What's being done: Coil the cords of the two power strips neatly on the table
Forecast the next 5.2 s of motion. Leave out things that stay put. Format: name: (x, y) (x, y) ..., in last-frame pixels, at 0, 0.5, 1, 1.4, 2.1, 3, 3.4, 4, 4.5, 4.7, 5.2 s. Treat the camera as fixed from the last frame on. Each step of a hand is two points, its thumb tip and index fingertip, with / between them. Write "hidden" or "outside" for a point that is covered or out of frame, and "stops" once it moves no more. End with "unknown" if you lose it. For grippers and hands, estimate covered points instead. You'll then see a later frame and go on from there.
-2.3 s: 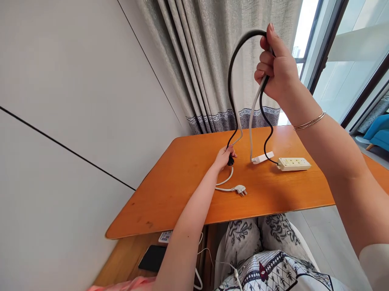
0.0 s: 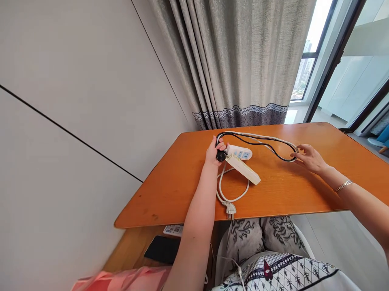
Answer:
cream power strip with black cord: (243, 170) (248, 168) (261, 175) (263, 178) (264, 181) (260, 178) (260, 175) (262, 177) stops
white power strip with white cord: (239, 153) (238, 152) (249, 155) (251, 159) (252, 160) (250, 157) (251, 155) (253, 156) (250, 157) stops
left hand: (215, 129)/(219, 142) (216, 130)/(224, 140) (212, 134)/(241, 146) (246, 153)/(247, 151) (248, 154)/(245, 155) (244, 150)/(244, 148) (246, 146)/(240, 142) (255, 152)/(250, 155) (249, 149)/(249, 152) (245, 148)/(247, 152) (241, 143)/(241, 147)
right hand: (294, 158)/(291, 158) (281, 173)/(284, 176) (228, 135)/(239, 146) (236, 113)/(242, 123) (255, 137)/(258, 143) (254, 151)/(252, 147) (255, 148)/(254, 142) (255, 143)/(258, 136) (253, 144)/(245, 139) (255, 148)/(248, 142) (245, 150)/(244, 142)

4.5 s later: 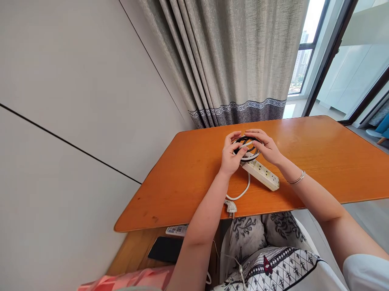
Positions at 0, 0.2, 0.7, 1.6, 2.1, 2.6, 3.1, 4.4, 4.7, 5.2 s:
cream power strip with black cord: (262, 175) (263, 175) (264, 174) (263, 175) (264, 175) (264, 175) (267, 179) (264, 165) (265, 164) (247, 156)
white power strip with white cord: (249, 154) (247, 155) (247, 154) (251, 159) (252, 158) (253, 158) (257, 161) (267, 151) (267, 147) (256, 147)
left hand: (247, 147)/(247, 149) (243, 145)/(245, 149) (238, 141)/(239, 145) (234, 149)/(239, 137) (246, 157)/(242, 138) (232, 145)/(236, 134) (237, 142)/(241, 141) (250, 161)/(259, 149) (265, 172)/(261, 142) (250, 157)/(247, 143)
right hand: (250, 141)/(242, 136) (253, 145)/(246, 139) (243, 147)/(241, 139) (240, 136)/(246, 136) (245, 133)/(248, 135) (245, 131)/(248, 134) (248, 132)/(255, 135) (293, 103)/(287, 111) (295, 107)/(286, 112) (282, 106)/(277, 114)

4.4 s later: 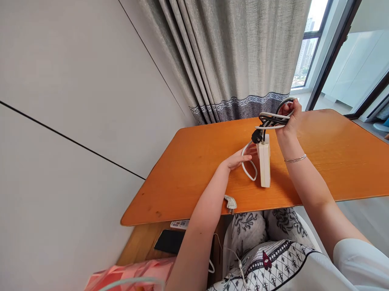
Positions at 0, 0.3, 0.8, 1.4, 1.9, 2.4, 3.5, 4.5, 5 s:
cream power strip with black cord: (264, 162) (265, 161) (247, 152) (218, 142) (208, 141) (203, 164) (180, 167) (167, 164) (167, 164)
white power strip with white cord: (267, 147) (267, 143) (257, 143) (223, 131) (216, 128) (211, 154) (188, 154) (184, 158) (184, 158)
left hand: (251, 157)/(260, 145) (266, 169)/(263, 138) (251, 153)/(248, 139) (221, 139)/(213, 129) (208, 135)/(205, 127) (211, 160)/(207, 147) (207, 160)/(207, 154) (253, 159)/(255, 149) (259, 159)/(261, 151)
right hand: (296, 96)/(289, 105) (298, 100)/(288, 105) (284, 99)/(278, 108) (214, 180)/(223, 175) (229, 174)/(232, 175) (227, 153)/(232, 150) (240, 169)/(240, 165) (252, 149)/(251, 146) (247, 155)/(248, 147)

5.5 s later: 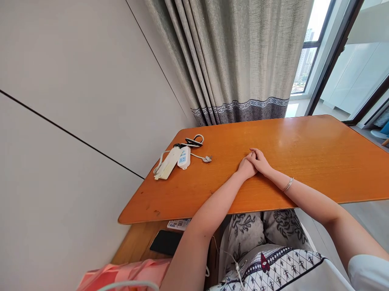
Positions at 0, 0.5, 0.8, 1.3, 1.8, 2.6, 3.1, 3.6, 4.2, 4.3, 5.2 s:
cream power strip with black cord: (168, 163) (168, 163) (168, 163) (168, 163) (168, 163) (169, 164) (217, 152) stops
white power strip with white cord: (184, 158) (184, 158) (184, 158) (184, 158) (184, 158) (182, 160) (229, 161) (225, 165) stops
left hand: (258, 161)/(260, 154) (258, 162)/(259, 153) (258, 162)/(259, 153) (258, 163)/(259, 153) (231, 144)/(232, 139) (202, 144)/(198, 136) (251, 146)/(250, 134) (250, 156)/(251, 139) (247, 150)/(252, 141) (248, 150)/(253, 143) (248, 152)/(249, 147)
right hand: (247, 157)/(247, 149) (247, 157)/(247, 150) (247, 157)/(247, 150) (247, 157)/(247, 151) (246, 156)/(247, 149) (242, 163)/(243, 155) (250, 153)/(256, 133) (251, 150)/(249, 137) (251, 150)/(249, 142) (251, 150)/(249, 143) (256, 143)/(255, 141)

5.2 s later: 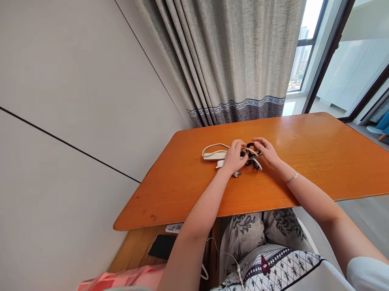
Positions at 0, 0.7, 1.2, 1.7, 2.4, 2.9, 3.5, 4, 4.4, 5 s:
cream power strip with black cord: (216, 155) (217, 154) (217, 154) (216, 153) (219, 152) (213, 151) (209, 151) (209, 151) (203, 150) (217, 141)
white power strip with white cord: (221, 164) (224, 160) (224, 160) (221, 161) (222, 161) (214, 161) (206, 170) (204, 171) (221, 167) (220, 164)
left hand: (245, 153)/(246, 147) (255, 162)/(248, 149) (257, 157)/(245, 148) (245, 146)/(235, 141) (256, 160)/(251, 145) (236, 157)/(240, 154) (228, 154)/(235, 152) (232, 159)/(236, 160) (221, 140)/(224, 141) (196, 110)/(203, 116)
right hand: (253, 143)/(252, 141) (260, 141)/(246, 139) (259, 146)/(245, 139) (245, 156)/(247, 152) (273, 133)/(273, 130) (275, 136)/(275, 134) (274, 140)/(272, 138) (271, 141)/(269, 139) (277, 136)/(277, 135) (280, 141)/(274, 139)

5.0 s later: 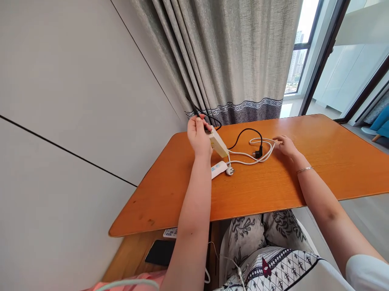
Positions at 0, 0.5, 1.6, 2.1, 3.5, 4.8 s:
cream power strip with black cord: (218, 144) (240, 154) (229, 154) (231, 161) (238, 172) (215, 151)
left hand: (196, 114)/(202, 119) (233, 112)/(237, 118) (214, 107)/(219, 123) (240, 121)/(234, 132) (234, 118)/(233, 129) (108, 118)/(154, 132)
right hand: (278, 143)/(272, 141) (245, 121)/(248, 102) (237, 135)/(232, 134) (236, 144)/(237, 132) (247, 127)/(239, 124) (247, 129)/(250, 132)

